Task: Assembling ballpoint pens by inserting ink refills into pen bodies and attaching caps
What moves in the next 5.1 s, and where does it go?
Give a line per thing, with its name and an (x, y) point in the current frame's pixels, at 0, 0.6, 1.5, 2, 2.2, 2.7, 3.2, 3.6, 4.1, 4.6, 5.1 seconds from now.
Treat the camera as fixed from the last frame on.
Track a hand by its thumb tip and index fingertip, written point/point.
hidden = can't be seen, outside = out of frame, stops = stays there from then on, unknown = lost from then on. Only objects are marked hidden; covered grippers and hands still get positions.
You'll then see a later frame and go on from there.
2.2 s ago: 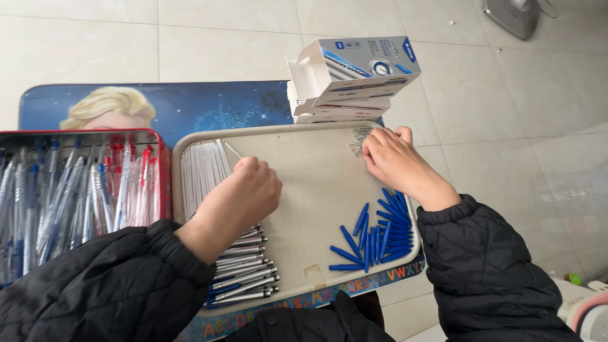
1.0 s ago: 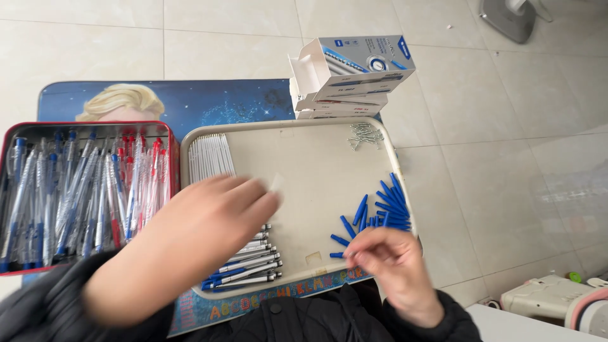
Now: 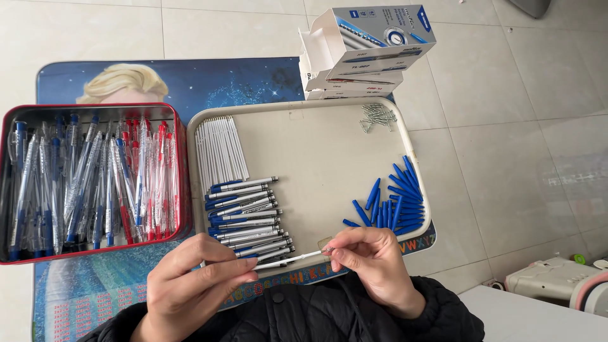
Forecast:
white ink refill: (271, 264) (276, 258) (271, 252) (271, 251) (273, 250) (285, 255) (283, 266) (343, 228) (306, 242) (304, 246) hidden
small metal spring: (324, 252) (299, 260) (300, 250) (301, 250) (303, 249) hidden hidden hidden hidden hidden hidden
blue pen grip tip: hidden hidden (357, 216) (337, 247) (333, 250) (315, 253) (313, 262) (344, 235) (335, 246) (333, 253) (324, 261)
white pen barrel with blue clip: hidden hidden hidden hidden hidden hidden hidden hidden (245, 247) (243, 247) (278, 265)
left hand: (257, 275)/(253, 262) (268, 261)/(270, 252) (263, 256)/(261, 248) (259, 254)/(263, 246) (256, 255)/(264, 247) (265, 261)/(274, 248) (258, 317)/(282, 241) (256, 269)/(247, 262) (214, 271)/(216, 256) (200, 269)/(216, 256) (254, 277)/(257, 265)
right hand: (334, 254)/(333, 248) (309, 268)/(306, 264) (353, 216)/(355, 215) (328, 252)/(335, 245) (326, 255)/(333, 248) (313, 256)/(316, 251) (308, 269)/(312, 257) (343, 242)/(340, 230) (330, 249)/(322, 236) (328, 257)/(319, 244) (318, 267)/(314, 251)

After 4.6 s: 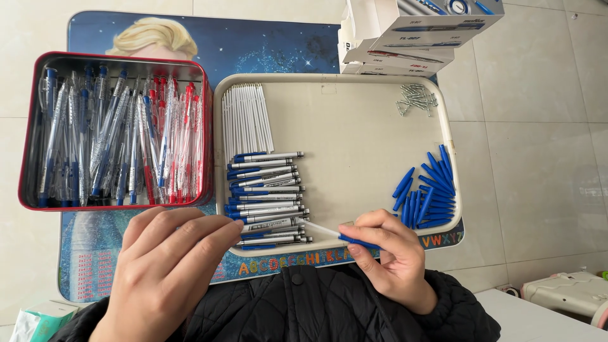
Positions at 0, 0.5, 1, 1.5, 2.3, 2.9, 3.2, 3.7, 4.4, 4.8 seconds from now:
blue pen grip tip: (358, 242) (347, 250) (341, 252) (344, 252) (342, 238) (348, 244) (345, 247) (341, 245) (424, 246) (429, 281)
white pen barrel with blue clip: (266, 225) (301, 249) (293, 247) (288, 255) (294, 245) (301, 250) (300, 251) (305, 249) (374, 257) (379, 299)
left hand: (221, 243)/(237, 231) (276, 258)/(279, 246) (275, 254)/(278, 247) (289, 270)/(300, 253) (289, 252)/(294, 236) (296, 255)/(300, 242) (293, 255)/(299, 242) (294, 256)/(302, 243) (401, 324)/(402, 282) outside/(402, 326)
right hand: (352, 245)/(344, 231) (340, 255)/(339, 238) (337, 258)/(335, 243) (324, 261)/(334, 231) (326, 258)/(324, 220) (344, 252)/(332, 242) (330, 262)/(319, 233) (330, 251)/(326, 239) (419, 253)/(392, 242) (392, 289)/(388, 276)

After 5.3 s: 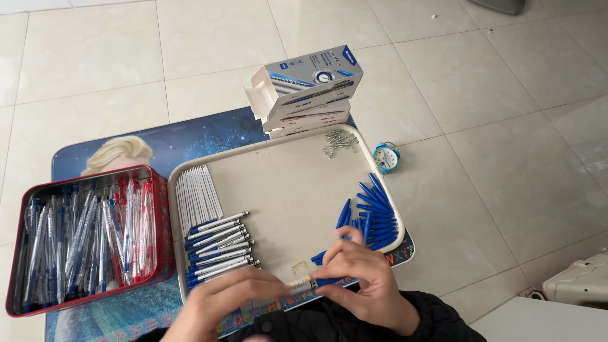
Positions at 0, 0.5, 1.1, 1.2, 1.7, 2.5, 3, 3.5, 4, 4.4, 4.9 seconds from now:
blue pen grip tip: (330, 280) (340, 263) (301, 143) (292, 129) (292, 141) (286, 141) stops
white pen barrel with blue clip: (291, 288) (295, 269) (272, 153) (267, 144) (272, 146) (252, 151) stops
white ink refill: hidden hidden hidden hidden hidden hidden hidden hidden hidden (184, 170) (178, 285)
left hand: (275, 333)/(287, 298) (303, 278)/(300, 269) (273, 149)/(245, 184) (275, 161)/(268, 167) (252, 156)/(267, 156) (229, 198)/(219, 214) (229, 197)/(220, 210) (219, 189)/(212, 207) (206, 192)/(203, 213) (209, 195)/(206, 204) (179, 287)/(175, 279)
right hand: (313, 290)/(314, 280) (323, 272)/(330, 260) (352, 244)/(354, 241) (351, 243)/(353, 241) (357, 240)/(358, 242) (367, 229)/(367, 236) (357, 229)/(358, 234) (355, 229)/(354, 235) (353, 229)/(352, 234) (360, 209)/(359, 213) (330, 154)/(331, 156)

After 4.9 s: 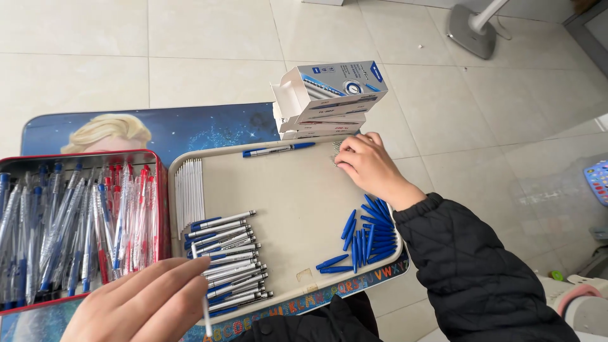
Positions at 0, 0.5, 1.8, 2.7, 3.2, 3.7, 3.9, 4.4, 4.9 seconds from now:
white ink refill: (202, 293) (190, 303) (286, 282) (268, 277) (274, 278) (391, 308) (351, 277) (299, 264) (302, 241)
small metal spring: hidden hidden (306, 280) (289, 276) (287, 276) hidden hidden hidden hidden
blue pen grip tip: hidden hidden hidden (318, 272) (311, 275) (361, 295) (351, 278) (331, 264) (333, 248)
white pen barrel with blue clip: hidden hidden (224, 217) (224, 217) (224, 217) (224, 217) (231, 217) (245, 222) (248, 233)
left hand: (204, 296)/(199, 286) (207, 293)/(211, 293) (281, 284)/(285, 277) (252, 287)/(262, 275) (249, 290)/(263, 274) (253, 313)/(247, 249) (224, 234)/(223, 239) (229, 225)/(236, 226) (236, 239)/(252, 224)
right hand: (339, 163)/(340, 165) (346, 181)/(347, 185) (309, 290)/(311, 282) (317, 274)/(318, 266) (314, 277)/(316, 270) (351, 300)/(351, 292) (349, 285)/(349, 276) (332, 270)/(331, 260) (335, 256)/(335, 243)

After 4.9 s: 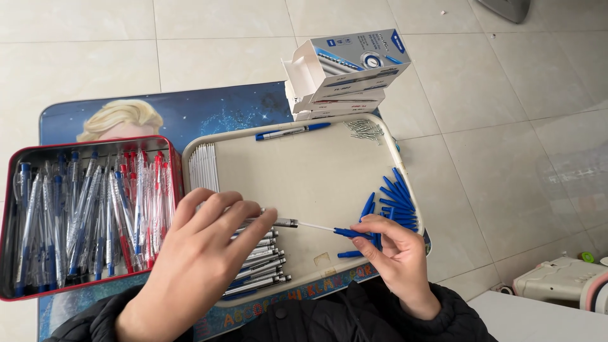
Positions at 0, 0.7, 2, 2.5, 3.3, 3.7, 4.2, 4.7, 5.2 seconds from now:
blue pen grip tip: (353, 234) (350, 235) (338, 251) (337, 250) (337, 253) (333, 249) (317, 263) (316, 270) (326, 267)
white pen barrel with blue clip: (266, 221) (261, 220) (292, 250) (293, 249) (293, 252) (292, 249) (284, 279) (283, 282) (278, 287)
left hand: (254, 227)/(270, 212) (250, 222)/(266, 213) (294, 255)/(296, 244) (296, 254)/(294, 244) (297, 257)/(294, 249) (294, 253)/(293, 245) (262, 311)/(314, 277) (255, 310)/(318, 291) (227, 306)/(319, 298)
right hand: (356, 242)/(355, 229) (352, 243)/(353, 231) (331, 254)/(331, 248) (334, 250)/(330, 248) (329, 256)/(321, 251) (318, 258)/(325, 245) (322, 267)/(313, 260) (319, 269)/(312, 268) (324, 270)/(320, 264)

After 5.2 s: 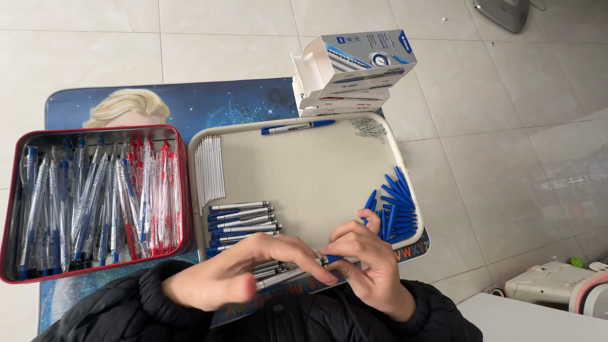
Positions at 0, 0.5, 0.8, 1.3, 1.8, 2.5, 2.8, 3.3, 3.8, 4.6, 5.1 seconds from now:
blue pen grip tip: (334, 257) (335, 257) (334, 261) (345, 245) (322, 133) (319, 128) stops
white pen barrel with blue clip: (287, 276) (280, 260) (283, 267) (308, 249) (298, 136) (282, 134) stops
white ink refill: hidden hidden hidden hidden hidden hidden hidden hidden (219, 148) (232, 199) (316, 264)
left hand: (249, 284)/(329, 287) (231, 245)/(319, 274) (255, 286)/(310, 295) (301, 260)/(307, 244) (283, 142)/(277, 145) (270, 192)/(271, 197) (222, 190)/(213, 196) (209, 178)/(220, 192) (210, 174)/(209, 183) (227, 215)/(223, 232) (306, 282)/(308, 287)
right hand: (330, 262)/(325, 257) (320, 264)/(319, 258) (315, 268)/(317, 260) (330, 249)/(334, 241) (386, 226)/(383, 226) (394, 221)/(391, 224) (394, 216)/(390, 215) (398, 201)/(395, 203) (395, 163)/(395, 161) (375, 141)/(375, 146) (373, 215)/(364, 211)

